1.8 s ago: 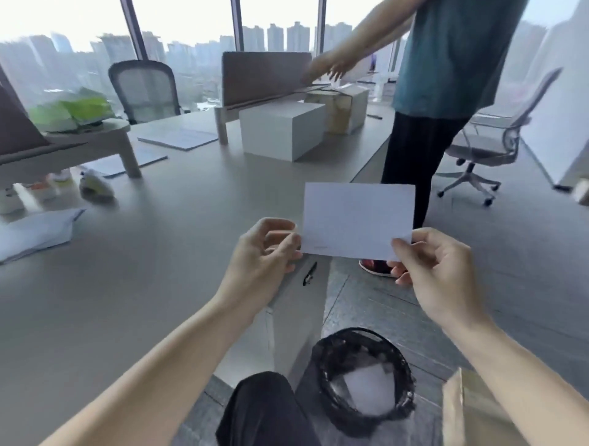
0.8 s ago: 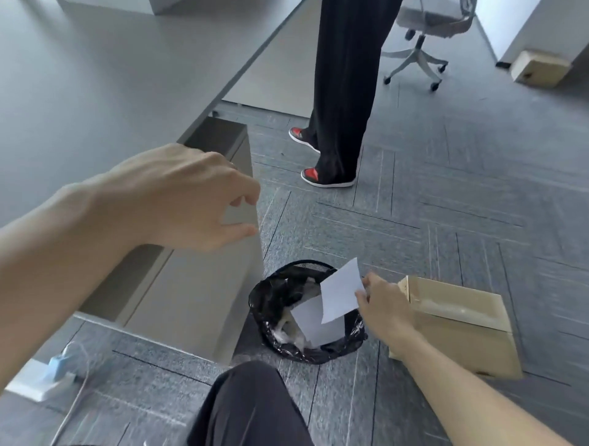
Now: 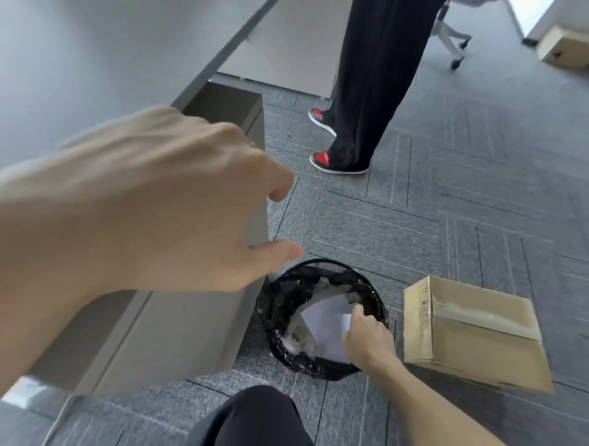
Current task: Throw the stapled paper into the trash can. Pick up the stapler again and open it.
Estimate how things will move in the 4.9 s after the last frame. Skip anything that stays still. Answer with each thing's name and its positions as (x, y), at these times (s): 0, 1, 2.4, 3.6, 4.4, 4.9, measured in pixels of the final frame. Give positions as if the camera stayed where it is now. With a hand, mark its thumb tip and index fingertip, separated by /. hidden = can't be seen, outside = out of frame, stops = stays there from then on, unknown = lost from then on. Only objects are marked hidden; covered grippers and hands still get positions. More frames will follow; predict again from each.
white paper sheet: (337, 329) outside hidden hidden hidden hidden
left hand: (311, 236)/(276, 197) (244, 89)/(260, 70) unknown
right hand: (354, 326)/(361, 304) (476, 112)/(436, 155) unknown

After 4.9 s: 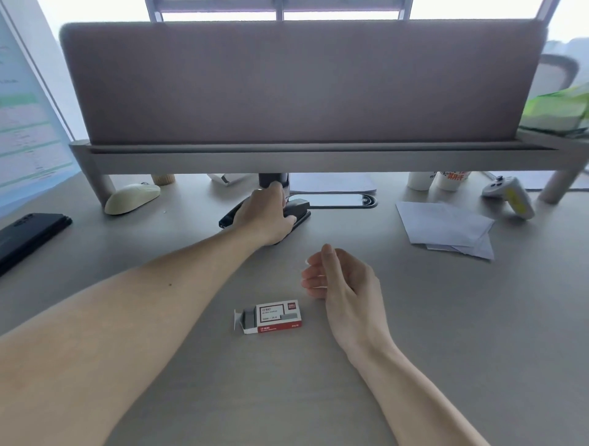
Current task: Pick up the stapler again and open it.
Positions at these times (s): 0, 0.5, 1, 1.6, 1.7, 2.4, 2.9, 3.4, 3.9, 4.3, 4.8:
black stapler: (293, 216) (272, 243) (256, 420) (241, 421) (239, 430) (253, 385) (261, 402) (293, 395) (284, 400) (251, 410) (236, 397)
left hand: (293, 217)/(279, 205) (278, 243)/(250, 227) (262, 422)/(225, 401) (242, 354)/(285, 390) (257, 364)/(273, 386) (239, 417)/(236, 396) outside/(271, 367) (316, 432)/(307, 372) (290, 382)/(276, 354) (185, 339)/(199, 338) (107, 331)/(119, 344)
right hand: (329, 245)/(308, 269) (340, 257)/(315, 280) (349, 349)/(320, 381) (362, 338)/(329, 369) (363, 337)/(330, 367) (366, 337)/(331, 366) (354, 344)/(327, 373) (325, 418)/(300, 383) (300, 421)/(298, 374) (302, 416)/(299, 380) (303, 412)/(298, 384)

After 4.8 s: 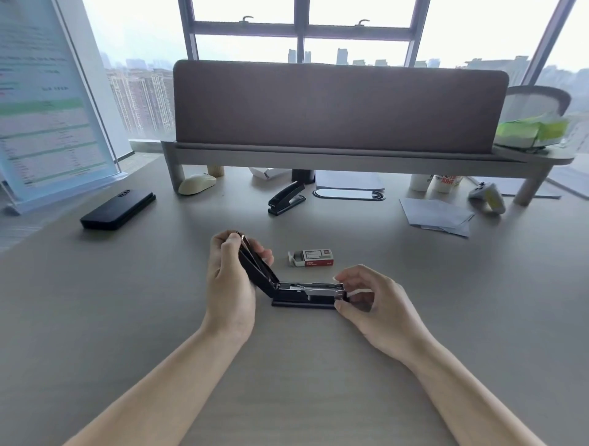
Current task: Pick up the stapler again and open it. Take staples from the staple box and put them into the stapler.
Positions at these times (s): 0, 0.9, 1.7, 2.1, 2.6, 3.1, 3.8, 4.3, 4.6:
left hand: (235, 238)/(246, 241) (199, 221)/(214, 222) (292, 244)/(301, 250) (294, 247)/(303, 253) (293, 250)/(301, 254) (294, 252)/(299, 255) (292, 248)/(297, 254) (289, 251)/(296, 252) (288, 255)/(299, 254)
right hand: (338, 303)/(335, 284) (338, 301)/(337, 282) (323, 251)/(317, 239) (322, 262)/(315, 248) stops

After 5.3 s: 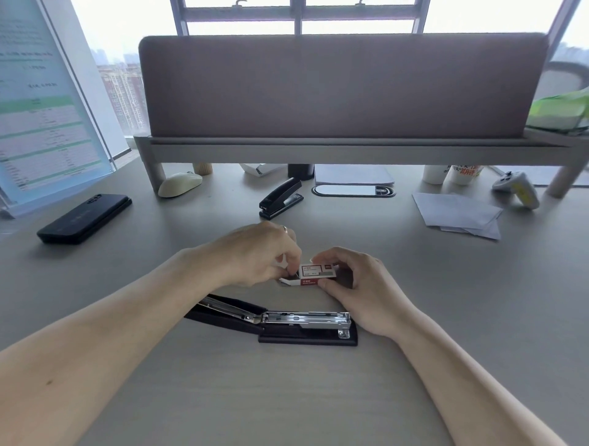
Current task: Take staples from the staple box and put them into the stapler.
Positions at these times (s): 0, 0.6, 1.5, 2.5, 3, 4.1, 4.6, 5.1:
black stapler: (287, 325) (287, 325) (287, 325) (287, 325) (287, 325) (311, 330) stops
strip of staples: hidden (290, 273) (294, 245) (322, 276) (326, 284) (332, 320) stops
left hand: (291, 276)/(293, 277) (293, 277)/(292, 277) (292, 250)/(290, 245) (325, 285)/(325, 274) (323, 289)/(323, 287) (323, 323)/(332, 320) (313, 331)/(307, 326) (324, 332)/(325, 322)
right hand: (322, 279)/(312, 263) (321, 280)/(313, 264) (321, 280)/(313, 263) (332, 280)/(337, 269) (334, 290)/(339, 280) (339, 331)/(359, 320) (339, 331)/(355, 321) (339, 332)/(354, 322)

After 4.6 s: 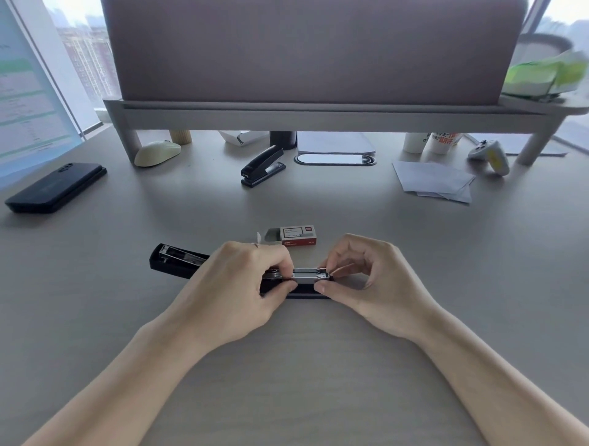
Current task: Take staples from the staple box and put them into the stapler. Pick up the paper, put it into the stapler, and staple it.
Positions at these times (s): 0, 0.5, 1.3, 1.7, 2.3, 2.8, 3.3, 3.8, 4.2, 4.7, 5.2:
black stapler: (296, 284) (295, 284) (272, 278) (288, 270) (319, 271) (320, 272) (318, 275) (303, 281) stops
left hand: (293, 284)/(287, 279) (303, 284)/(304, 275) (228, 263)/(228, 235) (291, 268)/(296, 246) (328, 227)/(314, 282) (328, 228)/(307, 277) (331, 230)/(298, 275) (390, 212)/(376, 207) (408, 245)/(395, 203) (406, 246)/(393, 199) (407, 247)/(393, 197)
right hand: (318, 284)/(332, 273) (318, 285)/(331, 274) (317, 285)/(332, 266) (318, 285)/(332, 259) (318, 281)/(325, 245) (318, 283)/(326, 246) (330, 289)/(327, 248) (412, 206)/(397, 212) (427, 175)/(426, 183) (400, 186)/(434, 182) (402, 188)/(445, 175)

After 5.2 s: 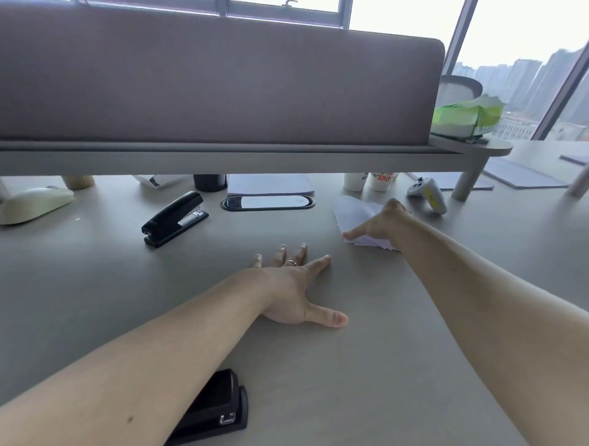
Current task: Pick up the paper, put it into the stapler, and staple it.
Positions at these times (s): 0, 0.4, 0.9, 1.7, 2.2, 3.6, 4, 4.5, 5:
black stapler: (212, 407) (212, 407) (212, 407) (212, 407) (212, 407) (206, 391) stops
white paper sheet: (362, 218) (361, 214) (358, 203) (287, 431) outside outside outside outside outside
left hand: (346, 322)/(329, 252) (345, 321)/(329, 252) (345, 322)/(329, 253) (257, 275)/(260, 288) (231, 299)/(242, 335) (241, 303)/(241, 330) (244, 302)/(241, 333) (244, 306)/(241, 334) (249, 305)/(240, 332)
right hand: (341, 236)/(385, 218) (342, 234)/(380, 208) (349, 218)/(373, 186) outside/(331, 280) (312, 360)/(303, 374) (316, 382)/(335, 410) (315, 380)/(333, 408) (314, 378)/(323, 399) (314, 376)/(320, 400)

